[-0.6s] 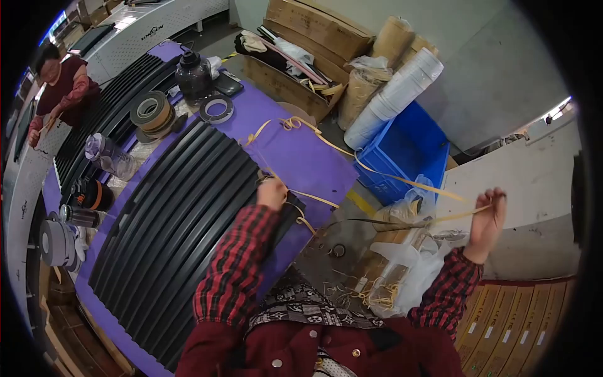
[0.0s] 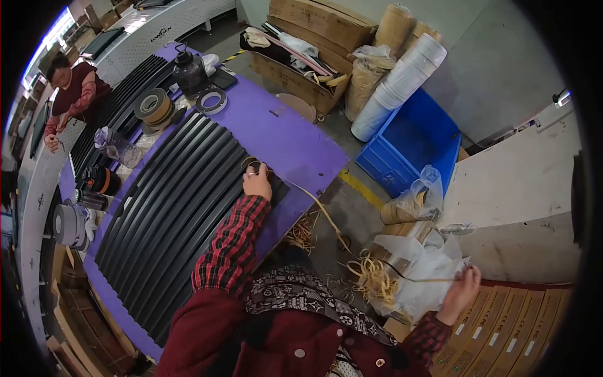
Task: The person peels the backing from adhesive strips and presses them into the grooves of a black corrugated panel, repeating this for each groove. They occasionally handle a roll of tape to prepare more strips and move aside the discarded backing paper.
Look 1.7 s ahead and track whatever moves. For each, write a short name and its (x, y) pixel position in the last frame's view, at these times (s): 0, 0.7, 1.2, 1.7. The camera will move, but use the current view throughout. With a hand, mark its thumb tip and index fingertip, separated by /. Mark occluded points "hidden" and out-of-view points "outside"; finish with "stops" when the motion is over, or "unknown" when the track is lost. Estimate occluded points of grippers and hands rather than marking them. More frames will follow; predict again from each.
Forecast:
small tape roll remnant: (252, 165) (361, 154) hidden hidden
left hand: (262, 178)/(263, 168) (372, 169)/(370, 157) (220, 304)/(216, 301) (194, 318)/(175, 308)
right hand: (471, 270)/(473, 266) (333, 208)/(332, 199) (326, 186)/(330, 185) (252, 245)/(245, 225)

